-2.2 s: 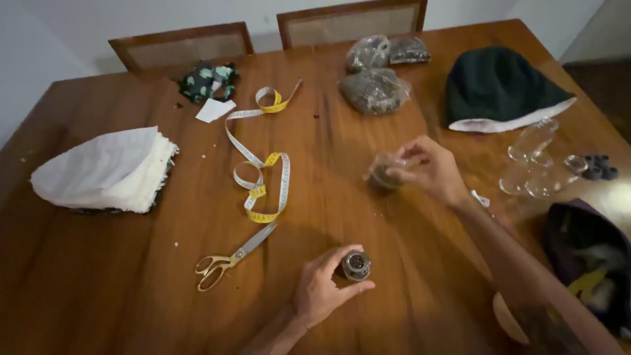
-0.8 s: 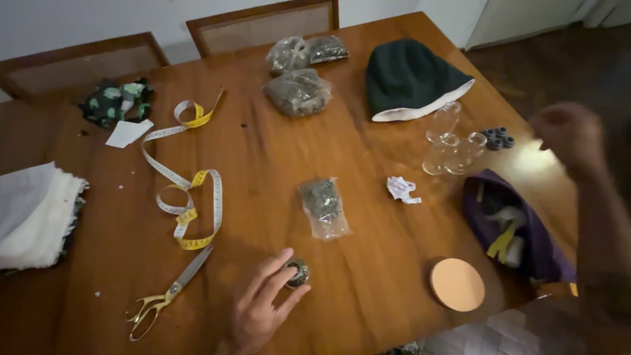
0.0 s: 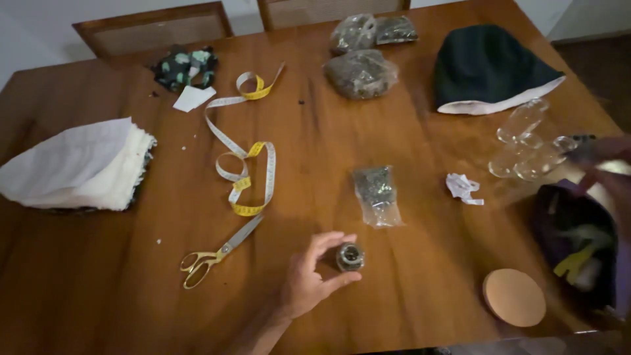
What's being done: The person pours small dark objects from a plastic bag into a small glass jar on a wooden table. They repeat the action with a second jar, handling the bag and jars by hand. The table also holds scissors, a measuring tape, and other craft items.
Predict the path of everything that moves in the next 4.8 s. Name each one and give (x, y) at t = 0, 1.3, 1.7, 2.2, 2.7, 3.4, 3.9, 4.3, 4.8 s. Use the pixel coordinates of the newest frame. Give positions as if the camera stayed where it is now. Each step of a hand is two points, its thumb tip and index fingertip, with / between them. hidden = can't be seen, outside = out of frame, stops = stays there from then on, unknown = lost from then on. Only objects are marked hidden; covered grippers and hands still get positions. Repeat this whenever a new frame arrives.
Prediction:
small glass jar of dark pieces: (349, 258) (346, 265) (348, 261) (352, 262) (299, 195) (300, 183) stops
small plastic bag of dark pieces: (377, 195) (377, 195) (377, 195) (377, 195) (377, 195) (357, 139) (303, 115) (309, 92) (309, 92)
gray jar stopper: hidden (345, 260) (344, 247) (343, 233) (296, 180) (295, 172) stops
left hand: (357, 276)/(340, 233) (353, 282)/(348, 251) (358, 280)/(351, 251) (343, 261)/(341, 226) (306, 200)/(285, 170) (359, 258)/(359, 235) (387, 241)/(375, 195) (401, 178)/(384, 143) (376, 101)/(376, 106)

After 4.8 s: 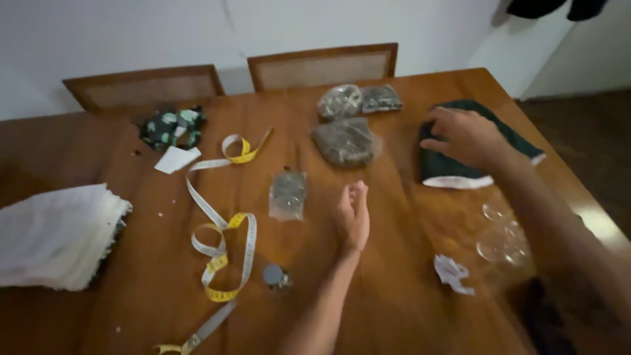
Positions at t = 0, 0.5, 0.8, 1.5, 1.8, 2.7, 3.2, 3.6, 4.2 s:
plastic bag of metal eyelets: (381, 99) (417, 99) (431, 86) (553, 218) (611, 350) outside outside outside outside
small clear glass jar: (496, 242) (496, 242) (496, 242) (496, 242) (413, 231) outside outside outside outside
left hand: (365, 185)/(366, 186) (402, 200)/(402, 206) (391, 198)/(389, 200) (383, 219)/(374, 206) (434, 253)/(412, 214) outside outside outside outside
right hand: (424, 143)/(429, 120) (412, 115)/(422, 79) (427, 98)/(437, 86) (573, 225)/(556, 198) outside/(594, 340) outside outside outside outside

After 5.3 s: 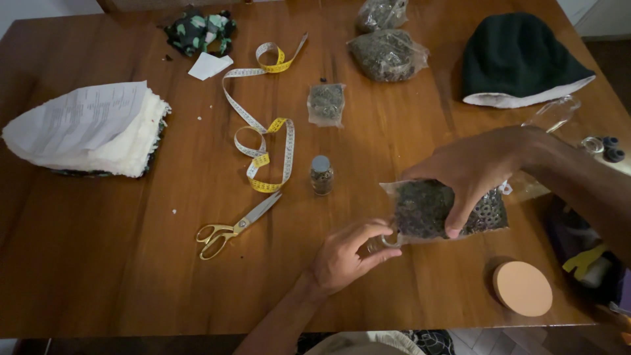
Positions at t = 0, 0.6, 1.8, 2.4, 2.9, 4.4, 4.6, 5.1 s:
plastic bag of metal eyelets: (447, 209) (438, 204) (415, 191) (410, 180) (413, 184) (411, 179) (411, 179) (412, 184)
left hand: (399, 257)/(388, 231) (406, 251)/(390, 225) (411, 174)/(407, 184) (404, 164)/(402, 182) (411, 169)/(400, 195) (395, 222)/(389, 208) (395, 223)/(390, 209) (392, 232)/(392, 209)
right hand: (450, 241)/(406, 206) (448, 235)/(402, 205) (432, 203)/(389, 177) (430, 197)/(415, 221) (439, 197)/(431, 209) (413, 220)/(412, 197) (415, 220)/(419, 186) (413, 227)/(425, 188)

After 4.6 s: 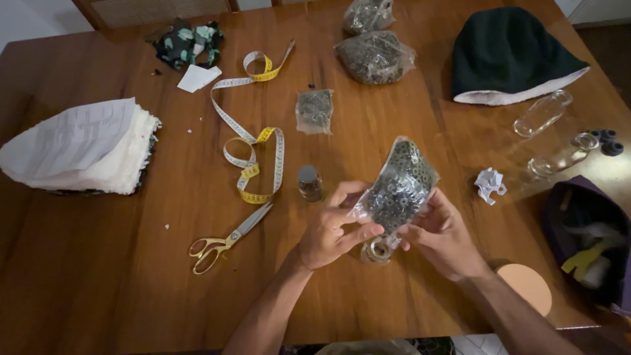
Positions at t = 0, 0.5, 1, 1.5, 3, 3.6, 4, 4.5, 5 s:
plastic bag of metal eyelets: (397, 188) (398, 194) (400, 196) (401, 201) (392, 194) (392, 197) (411, 207) (424, 193) (420, 203)
left hand: (382, 235)/(377, 220) (379, 244)/(378, 221) (375, 245)/(378, 214) (374, 246)/(377, 220) (375, 238)/(375, 218) (374, 226)/(374, 219) (387, 219)/(386, 214) (386, 238)/(382, 201) (383, 199)/(386, 180)
right hand: (404, 230)/(407, 195) (402, 237)/(412, 197) (406, 238)/(419, 201) (407, 243)/(418, 202) (406, 236)/(416, 194) (426, 198)/(415, 179) (439, 206)/(410, 180) (439, 218)/(436, 172) (438, 233)/(421, 180)

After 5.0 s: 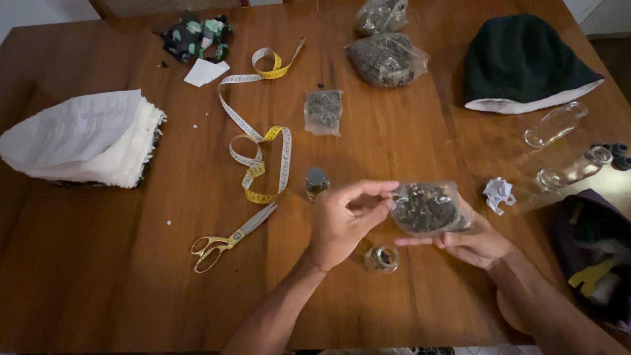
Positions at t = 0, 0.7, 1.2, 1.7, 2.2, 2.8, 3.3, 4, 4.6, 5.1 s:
plastic bag of metal eyelets: (426, 208) (433, 221) (431, 225) (434, 229) (432, 231) (431, 226) stops
left hand: (388, 203)/(393, 183) (414, 203)/(421, 189) (380, 232)/(387, 221) (379, 252)/(380, 235) (378, 258)/(376, 251) (377, 254)/(376, 247) (378, 256)/(378, 250) (377, 251)/(375, 244) (381, 257)/(378, 249) (384, 277)/(382, 259)
right hand: (443, 238)/(427, 183) (452, 191)/(415, 216) (438, 211)/(411, 179) (429, 225)/(411, 178) (422, 229)/(408, 179) (419, 224)/(406, 174) (416, 225)/(403, 174) (420, 223)/(405, 174) (415, 221)/(399, 176) (413, 220)/(398, 172)

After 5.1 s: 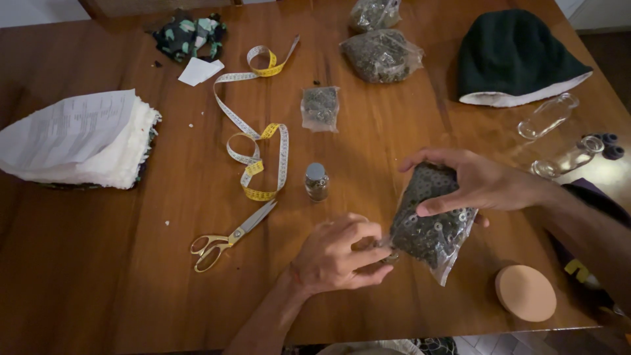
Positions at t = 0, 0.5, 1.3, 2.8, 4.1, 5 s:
plastic bag of metal eyelets: (432, 217) (434, 215) (428, 214) (425, 212) (431, 237) (466, 210)
left hand: (388, 270)/(386, 252) (391, 274)/(387, 246) (388, 260)/(379, 243) (402, 334)/(415, 318) (418, 244)/(421, 197) (399, 222)/(393, 187)
right hand: (417, 213)/(400, 166) (416, 211)/(402, 166) (412, 215)/(397, 164) (411, 212)/(394, 159) (435, 192)/(409, 211) (468, 246)/(462, 193)

